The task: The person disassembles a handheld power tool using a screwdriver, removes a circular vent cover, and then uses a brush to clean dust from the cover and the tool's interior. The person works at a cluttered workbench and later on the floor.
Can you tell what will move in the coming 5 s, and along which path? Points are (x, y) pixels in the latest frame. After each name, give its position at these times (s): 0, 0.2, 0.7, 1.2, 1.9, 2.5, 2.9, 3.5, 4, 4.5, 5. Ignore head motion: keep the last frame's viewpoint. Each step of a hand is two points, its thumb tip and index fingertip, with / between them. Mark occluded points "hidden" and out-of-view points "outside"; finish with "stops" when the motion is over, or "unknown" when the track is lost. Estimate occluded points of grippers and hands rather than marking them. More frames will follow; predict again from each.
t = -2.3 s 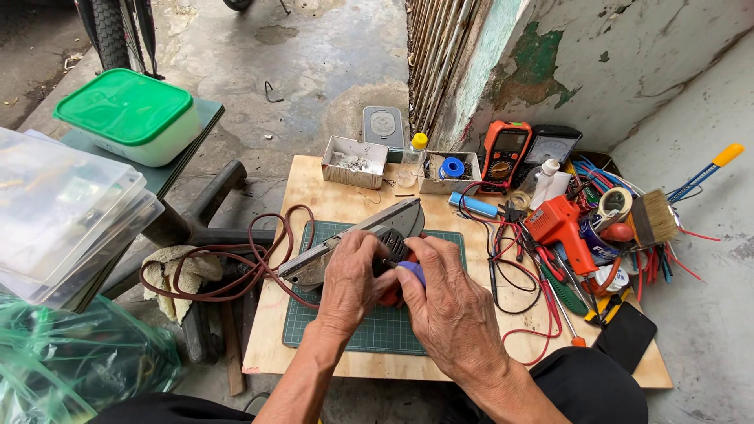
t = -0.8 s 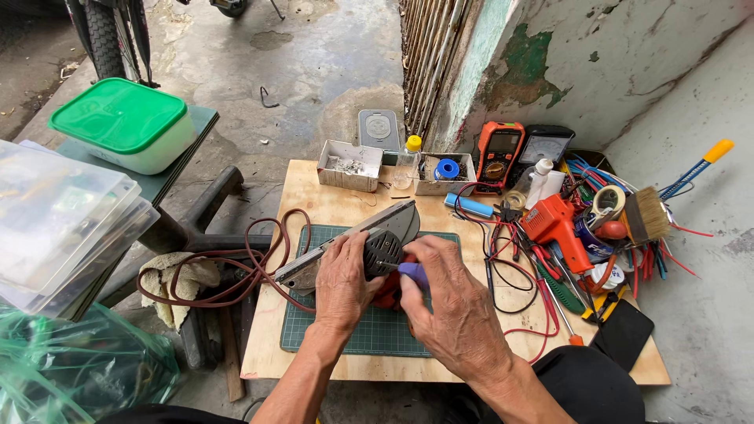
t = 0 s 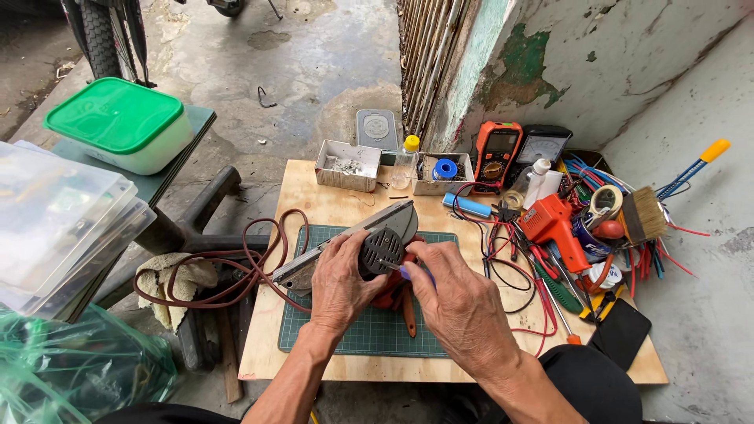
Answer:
round dark slotted vent cover: (381, 251) (381, 251) (375, 253) (383, 258) (424, 284) (433, 289) (436, 290) (441, 298) stops
purple-handled screwdriver: (406, 271) (417, 273) (468, 262) (450, 290) (447, 320) stops
left hand: (384, 273)/(370, 233) (388, 272)/(369, 232) (379, 279)/(359, 236) (394, 285)/(368, 235) (433, 310)/(409, 261) (445, 316)/(418, 269) (450, 300)/(430, 263) (435, 288)/(436, 283) (436, 284)/(435, 286) (426, 280)/(426, 285) (452, 321)/(436, 271)
right hand: (409, 270)/(410, 250) (418, 272)/(419, 252) (478, 267)/(484, 253) (455, 302)/(464, 291) (442, 269)/(436, 259) (446, 277)/(446, 269) (448, 281)/(451, 274) (446, 283)/(449, 277) (447, 281)/(452, 269) (446, 279)/(452, 271) (453, 281)/(456, 274)

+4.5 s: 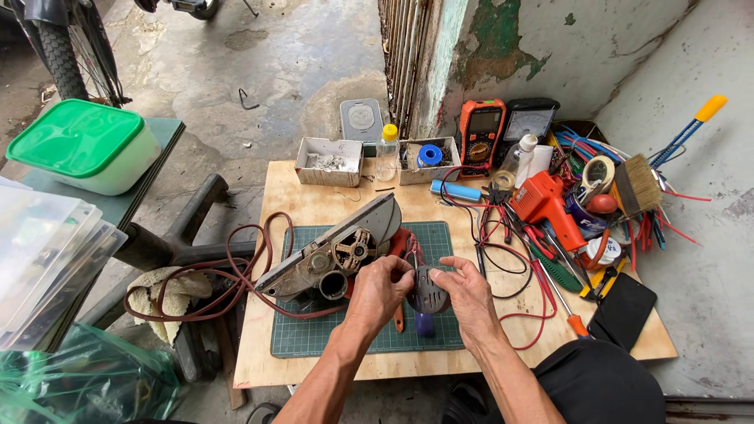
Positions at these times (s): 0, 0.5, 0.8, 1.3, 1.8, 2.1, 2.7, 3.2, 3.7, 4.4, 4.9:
round dark slotted vent cover: (431, 289) (430, 287) (422, 288) (369, 282) (342, 274) (308, 284) (136, 413) outside outside outside outside
small orange-handled paintbrush: (399, 316) (399, 316) (399, 316) (399, 316) (396, 296) (422, 283) outside outside outside outside outside
left hand: (410, 275)/(411, 280) (440, 314)/(420, 265) (429, 308)/(415, 263) (352, 277)/(375, 275) (310, 269)/(343, 259) (273, 281)/(299, 265) outside/(123, 397) outside outside outside outside
right hand: (433, 272)/(440, 262) (441, 272)/(444, 264) (433, 275)/(432, 267) (405, 295)/(402, 295) (401, 313)/(412, 297) (441, 289)/(434, 296) outside/(166, 421) outside outside outside outside

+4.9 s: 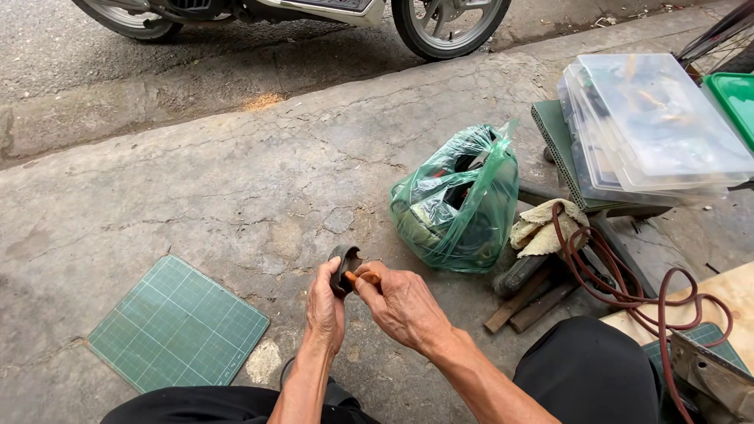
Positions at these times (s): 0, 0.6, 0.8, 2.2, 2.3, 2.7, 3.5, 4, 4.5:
round dark slotted vent cover: (343, 270) (351, 269) (355, 272) (356, 272) (360, 275) (357, 271) (335, 260) (344, 301) (337, 314)
small orange-handled paintbrush: (358, 277) (369, 268) (377, 261) (366, 287) (370, 281) (378, 272) (411, 272) (433, 291) (427, 297)
left hand: (335, 260)/(341, 262) (332, 261)/(355, 254) (334, 257)/(355, 252) (341, 251)/(361, 260) (347, 253)/(361, 271) (344, 253)/(357, 272) (350, 262)/(320, 237) (368, 310)/(324, 275) (351, 327)/(320, 298)
right hand: (357, 282)/(357, 279) (371, 276)/(364, 268) (378, 261)/(376, 263) (367, 295)/(363, 291) (369, 288)/(366, 285) (380, 278)/(377, 269) (414, 272)/(413, 268) (437, 291)/(434, 286) (431, 297)/(427, 292)

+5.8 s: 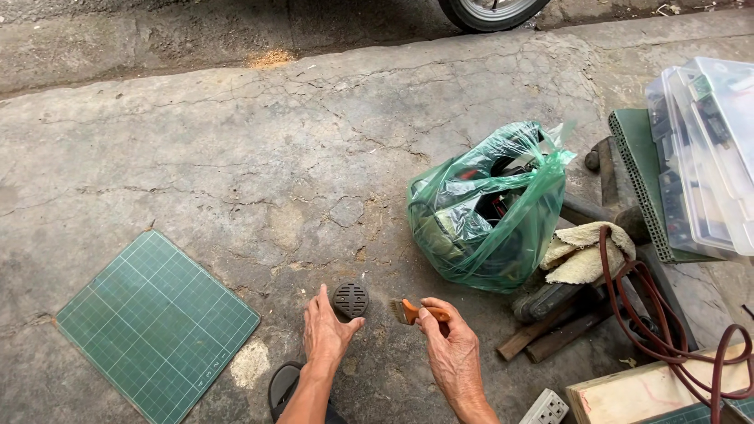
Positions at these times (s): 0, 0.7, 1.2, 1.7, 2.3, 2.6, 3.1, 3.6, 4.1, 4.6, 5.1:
round dark slotted vent cover: (350, 299) (311, 258) (364, 307) (368, 311) (384, 311) (382, 322) (399, 328) (383, 315) (386, 313) (390, 320) (389, 309)
small orange-handled paintbrush: (417, 312) (430, 315) (433, 316) (427, 323) (450, 310) (459, 328) (465, 329) (438, 372) (434, 371) (447, 349) (438, 369)
left hand: (363, 320)/(320, 285) (332, 264)/(286, 252) (370, 331)/(324, 290) (379, 328)/(358, 289) (397, 326)/(369, 284) (412, 333)/(368, 301) (402, 336)/(383, 298) (377, 323)/(363, 289) (384, 319)/(371, 284) (389, 327)/(376, 292) (384, 325)/(366, 285)
right hand: (423, 312)/(421, 305) (436, 316)/(432, 308) (441, 317)/(435, 310) (435, 321)/(431, 317) (456, 316)/(449, 307) (478, 320)/(471, 316) (483, 330)/(475, 325) (441, 362)/(444, 365) (440, 366)/(439, 366) (452, 359)/(448, 344) (445, 360)/(446, 364)

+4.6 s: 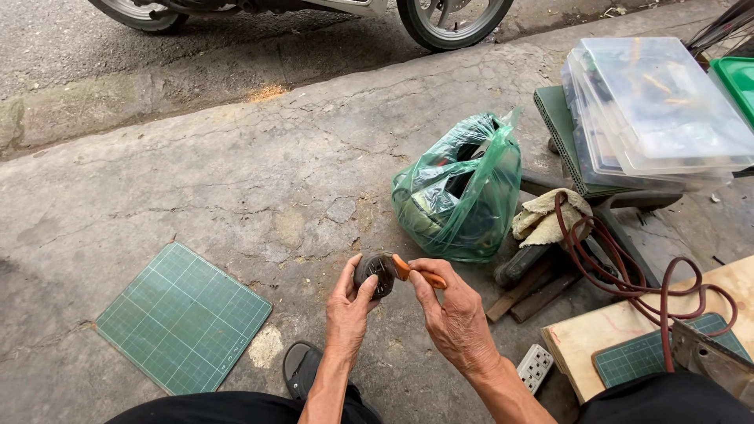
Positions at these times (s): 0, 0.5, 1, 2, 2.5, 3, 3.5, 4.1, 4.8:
small orange-handled paintbrush: (410, 272) (408, 293) (400, 291) (399, 283) (412, 292) (419, 267) (428, 267) (420, 276) (422, 286)
left hand: (373, 279)/(362, 256) (370, 279)/(354, 253) (361, 272)/(357, 251) (361, 275)/(360, 258) (353, 272)/(351, 254) (367, 279)/(367, 260) (358, 279)/(360, 259) (361, 279)/(352, 264) (385, 288)/(369, 261)
right hand: (414, 278)/(411, 269) (412, 285)/(414, 289) (408, 286)/(406, 288) (406, 285)/(403, 277) (419, 283)/(417, 288) (423, 273)/(420, 262) (433, 271)/(430, 264) (436, 267)/(432, 267) (410, 283)/(405, 265)

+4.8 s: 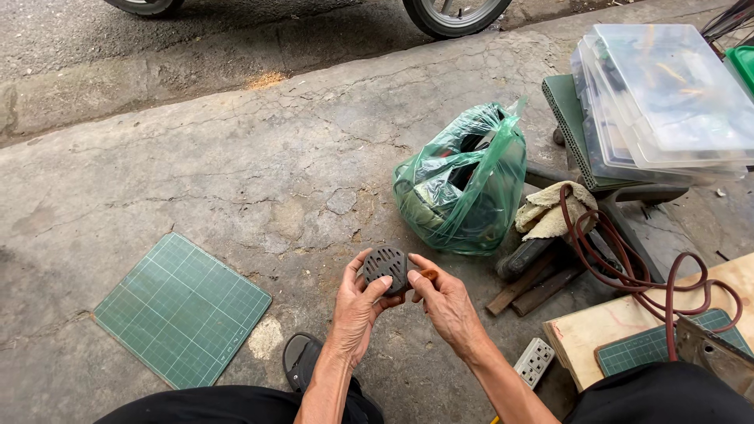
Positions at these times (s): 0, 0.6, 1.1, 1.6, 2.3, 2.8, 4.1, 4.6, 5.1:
round dark slotted vent cover: (386, 270) (394, 270) (385, 275) (394, 291) (390, 283) (358, 267) (357, 275) (360, 273) (342, 269)
small orange-handled paintbrush: (424, 278) (413, 296) (427, 282) (420, 265) (413, 278) (426, 265) (394, 274) (383, 280) (433, 272)
left hand: (387, 280)/(371, 252) (391, 284)/(383, 246) (409, 297)/(376, 252) (403, 313)/(389, 264) (406, 307)/(381, 257) (333, 256)/(361, 252) (336, 267)/(355, 260) (343, 263)/(363, 265) (350, 267)/(325, 254)
right hand: (413, 275)/(407, 256) (413, 277)/(413, 251) (425, 271)/(421, 269) (430, 256)/(421, 253) (420, 266)/(417, 269) (438, 260)/(430, 255) (397, 282)/(393, 270) (395, 275)/(386, 274) (451, 261)/(444, 263)

